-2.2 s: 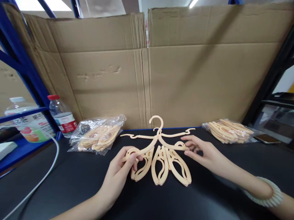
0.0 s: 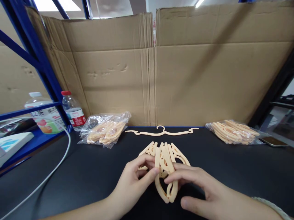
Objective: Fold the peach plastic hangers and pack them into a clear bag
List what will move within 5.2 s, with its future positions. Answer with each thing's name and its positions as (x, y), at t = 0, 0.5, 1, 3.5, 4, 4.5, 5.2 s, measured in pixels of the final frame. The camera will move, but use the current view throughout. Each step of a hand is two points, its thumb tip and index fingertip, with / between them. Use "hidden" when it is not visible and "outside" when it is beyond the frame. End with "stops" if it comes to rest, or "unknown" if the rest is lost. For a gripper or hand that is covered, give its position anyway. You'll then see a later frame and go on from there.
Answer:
peach folding plastic hanger: (166, 175) (195, 150) (196, 156) (184, 145) (188, 153) stops
left hand: (161, 167)/(161, 167) (156, 176)/(164, 167) (157, 186)/(166, 165) unknown
right hand: (183, 204)/(167, 182) (191, 149)/(185, 147) (198, 174)/(188, 150) (184, 155)/(178, 159) (188, 146)/(182, 148) (190, 140)/(185, 129) (191, 139)/(190, 141)

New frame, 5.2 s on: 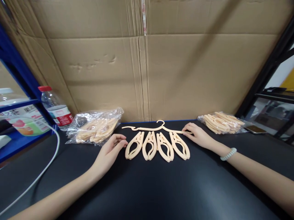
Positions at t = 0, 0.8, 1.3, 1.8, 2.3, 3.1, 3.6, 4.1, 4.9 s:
peach folding plastic hanger: (161, 128) (163, 116) (153, 129) (152, 132) (152, 133) (158, 146) (160, 167) (158, 169) (159, 177)
left hand: (126, 139)/(125, 139) (129, 142)/(127, 134) (133, 151)/(132, 133) (134, 154)/(138, 144) (134, 152)/(138, 144) (133, 146)/(131, 135) (149, 160)/(149, 152) (151, 167)/(149, 159) (154, 170)/(149, 163)
right hand: (184, 132)/(183, 134) (193, 126)/(193, 127) (188, 135)/(185, 134) (189, 135)/(185, 134) (188, 141)/(175, 135) (189, 141)/(179, 136) (178, 152)/(178, 142) (170, 183)/(157, 165) (174, 204)/(156, 181)

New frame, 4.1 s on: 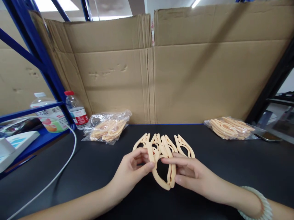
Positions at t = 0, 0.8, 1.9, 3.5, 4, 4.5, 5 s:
peach folding plastic hanger: (163, 164) (164, 170) (199, 147) (190, 131) stops
peach folding plastic hanger: (156, 142) (156, 142) (156, 146) (156, 129) stops
peach folding plastic hanger: (142, 142) (142, 142) (142, 143) (146, 129) stops
clear plastic bag: (109, 122) (109, 122) (109, 122) (109, 122) (109, 122) (106, 121) (171, 157)
left hand: (156, 163)/(154, 157) (159, 166)/(154, 160) (152, 170)/(158, 154) (156, 146)/(162, 145) (152, 146)/(160, 144) (123, 121)/(123, 117) (158, 178)/(167, 179)
right hand: (173, 179)/(162, 162) (177, 197)/(161, 176) (195, 152)/(194, 142) unknown

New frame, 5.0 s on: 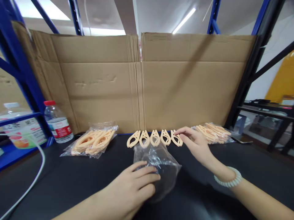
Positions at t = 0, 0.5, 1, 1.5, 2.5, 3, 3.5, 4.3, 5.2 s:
peach folding plastic hanger: (176, 138) (176, 138) (176, 138) (176, 138) (177, 138) (182, 150) (181, 156) (174, 155) (169, 194)
clear plastic bag: (157, 167) (159, 171) (158, 173) (160, 178) (160, 175) (160, 175) (159, 175) (158, 173) (155, 168)
left hand: (146, 191)/(155, 191) (149, 175)/(153, 172) (153, 188)/(151, 182) (152, 186)/(158, 178) (152, 182)/(159, 180) (149, 183)/(157, 188) (152, 184)/(158, 186) (153, 185)/(157, 186) (151, 183)/(159, 176)
right hand: (179, 134)/(174, 134) (158, 189)/(153, 157) (162, 199)/(152, 162) (164, 194)/(153, 163) (193, 144)/(173, 135) (192, 153)/(175, 146) (195, 155)/(184, 154) (186, 152)/(182, 151) (179, 215)/(174, 216)

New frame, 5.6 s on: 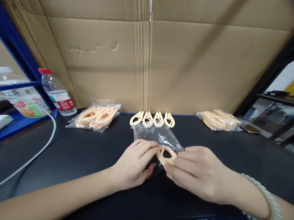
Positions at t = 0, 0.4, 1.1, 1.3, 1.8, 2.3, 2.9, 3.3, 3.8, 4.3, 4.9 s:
peach folding plastic hanger: (169, 120) (169, 120) (169, 120) (169, 120) (169, 120) (169, 120) (169, 120) (169, 120) (170, 120) (191, 141) outside
peach folding plastic hanger: (168, 158) (166, 151) (174, 145) (181, 142) (167, 156) (160, 151) (159, 138) (154, 135) (146, 161) stops
clear plastic bag: (156, 145) (151, 144) (151, 150) (155, 150) (144, 148) (145, 152) (149, 157) (149, 155) (158, 162) (154, 167) (146, 175)
left hand: (153, 161)/(164, 149) (154, 162)/(164, 148) (161, 183)/(169, 164) (161, 181)/(173, 168) (150, 166)/(164, 167) (155, 167)/(156, 136) (160, 180)/(161, 143) (162, 180)/(161, 145) (158, 202)/(172, 167) (129, 181)/(138, 186) (119, 203)/(136, 186)
right hand: (172, 170)/(170, 174) (172, 156)/(167, 154) (182, 138)/(179, 138) (187, 133)/(185, 135) (172, 164)/(171, 164) (166, 164)/(168, 166) (165, 151)/(167, 153) (164, 149)/(164, 150) (177, 119)/(167, 116) (206, 141)/(196, 138) unknown

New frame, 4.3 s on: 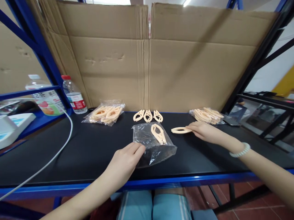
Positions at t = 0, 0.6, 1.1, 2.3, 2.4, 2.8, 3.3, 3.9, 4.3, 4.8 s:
peach folding plastic hanger: (182, 130) (162, 159) (137, 144) (135, 140) stops
peach folding plastic hanger: (158, 116) (158, 116) (158, 116) (173, 124) (176, 125) (184, 138) (153, 144) (150, 138) stops
peach folding plastic hanger: (148, 116) (148, 116) (148, 116) (148, 116) (148, 116) (148, 116) (148, 116) (148, 116) (152, 119) (165, 123)
clear plastic bag: (153, 144) (148, 148) stops
left hand: (136, 153)/(143, 157) (131, 164)/(142, 154) (131, 170)/(143, 150) (132, 169)/(145, 155) (132, 169)/(146, 154) (135, 168)/(145, 152) (134, 169)/(144, 148) (134, 171)/(146, 152) (130, 170)/(145, 155) (132, 169)/(145, 152)
right hand: (193, 130)/(186, 128) (185, 175)/(172, 171) (142, 162)/(138, 158) (179, 124)/(174, 125) (183, 126)/(179, 127) (194, 137)/(190, 137) (151, 162)/(154, 163) (152, 120)/(150, 120) (156, 117)/(150, 115) (172, 119)/(168, 121)

